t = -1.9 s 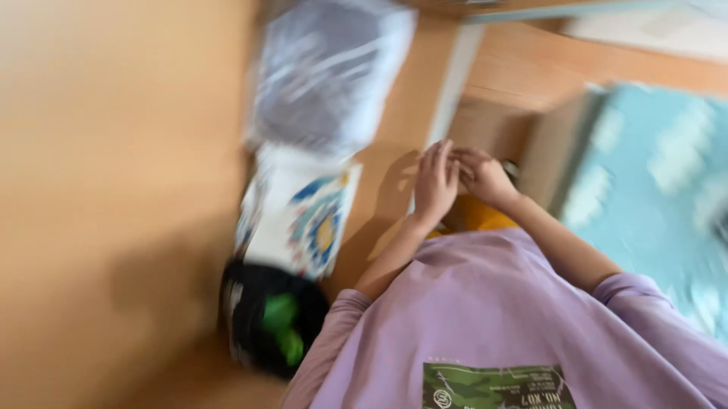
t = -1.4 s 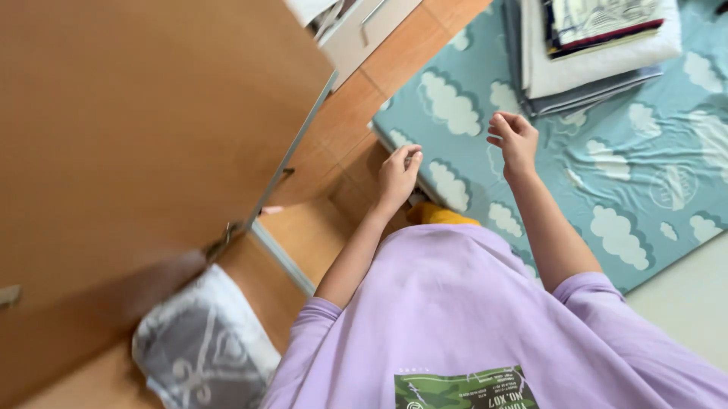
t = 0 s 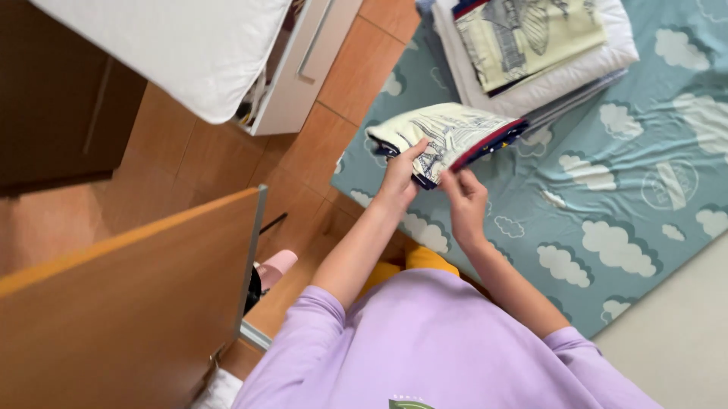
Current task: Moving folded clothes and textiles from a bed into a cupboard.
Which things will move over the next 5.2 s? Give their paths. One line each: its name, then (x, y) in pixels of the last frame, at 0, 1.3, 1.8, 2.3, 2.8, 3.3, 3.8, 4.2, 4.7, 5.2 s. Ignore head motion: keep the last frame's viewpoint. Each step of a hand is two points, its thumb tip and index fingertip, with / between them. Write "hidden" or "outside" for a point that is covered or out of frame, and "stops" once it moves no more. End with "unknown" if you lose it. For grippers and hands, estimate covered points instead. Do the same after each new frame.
cream skyline-print cloth with red edge: (447, 139) hidden hidden outside stops
cream printed cloth with navy starred border: (529, 34) (529, 34) (529, 34) (529, 34) (529, 34) (529, 34) (529, 34) outside (260, 206) (158, 406)

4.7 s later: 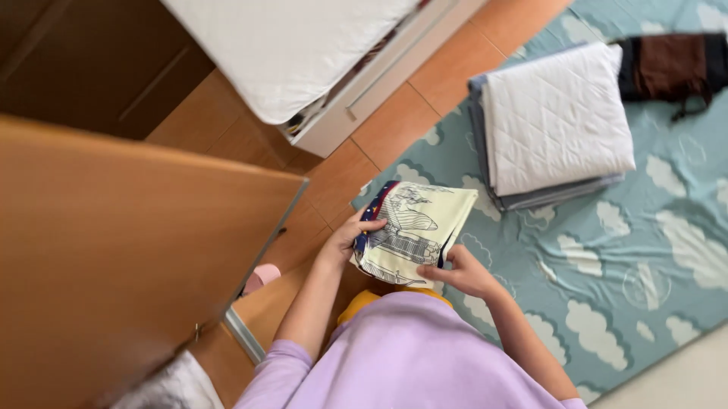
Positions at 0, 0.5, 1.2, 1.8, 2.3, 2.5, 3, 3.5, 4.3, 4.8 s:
cream printed cloth with navy starred border: (412, 233) (277, 376) outside outside outside stops
folded white quilted cover: (557, 119) (557, 119) (557, 119) (557, 119) (557, 119) (557, 119) (557, 119) (557, 119) (568, 166) (489, 215)
left hand: (379, 211)/(385, 199) (281, 393)/(294, 380) outside outside outside outside (320, 311)/(310, 296) (446, 227)/(449, 226) (474, 188)/(486, 199) (449, 254)/(446, 237)
right hand: (420, 271)/(416, 264) (289, 343)/(251, 306) outside outside outside outside (330, 295)/(327, 288) (521, 197)/(517, 201) (512, 203)/(520, 198) (554, 248)/(541, 238)

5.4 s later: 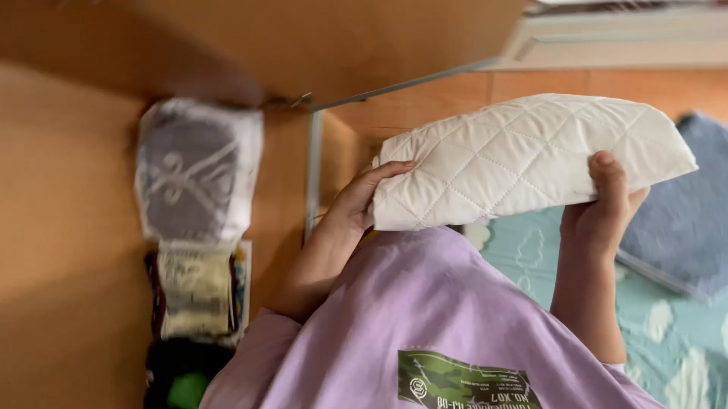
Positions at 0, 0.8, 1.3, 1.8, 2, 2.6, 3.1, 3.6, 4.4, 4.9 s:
folded white quilted cover: (529, 159) (107, 294) (194, 244) (181, 252) (165, 266) (174, 275) (178, 155) (201, 137) (211, 137) (203, 134)
left hand: (405, 169)/(418, 161) (6, 408)/(8, 380) (207, 311)/(215, 304) (160, 309)/(166, 311) (128, 331)/(132, 330) (158, 323)/(161, 335) (100, 249)/(105, 248) (143, 172)/(124, 204) (152, 193)/(153, 206) (189, 184)/(153, 181)

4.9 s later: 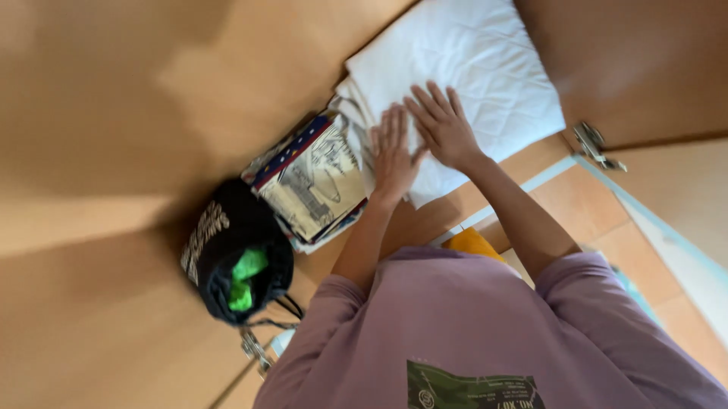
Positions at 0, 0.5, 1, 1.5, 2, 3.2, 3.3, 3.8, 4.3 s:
left hand: (432, 144)/(409, 106) (537, 246)/(550, 226) outside outside outside outside outside outside (651, 404)/(606, 393)
right hand: (418, 127)/(410, 94) (542, 251)/(560, 233) outside outside outside outside outside outside outside

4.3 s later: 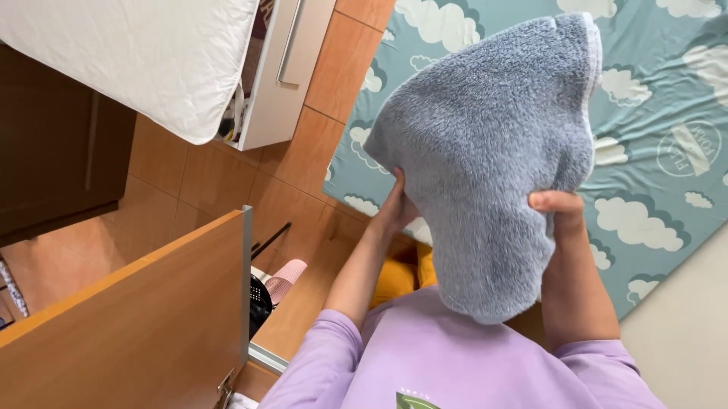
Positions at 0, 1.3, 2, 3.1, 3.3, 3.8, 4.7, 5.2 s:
folded blue-gray towel: (489, 159) (407, 181) outside outside outside outside stops
left hand: (394, 167)/(426, 167) (375, 257)/(375, 239) outside outside outside outside (388, 349)/(382, 324) (376, 304)/(378, 279)
right hand: (536, 201)/(510, 168) (464, 187)/(451, 173) outside outside outside outside (442, 344)/(438, 320) (412, 293)/(408, 275)

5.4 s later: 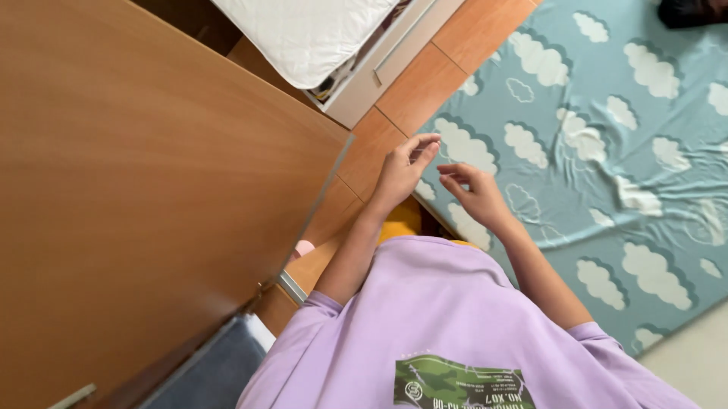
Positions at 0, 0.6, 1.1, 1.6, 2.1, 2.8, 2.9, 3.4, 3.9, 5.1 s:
folded brown and black clothes: (692, 11) (692, 11) (692, 11) (692, 11) (692, 11) (692, 11) (688, 27) outside outside (424, 71)
left hand: (435, 149)/(437, 143) (357, 73)/(363, 57) (322, 33)/(316, 26) outside outside outside outside outside outside (476, 75)/(470, 93)
right hand: (441, 183)/(438, 172) (356, 71)/(352, 74) outside outside outside (663, 19)/(615, 44) (666, 18)/(622, 40) outside outside (390, 42)/(389, 54)

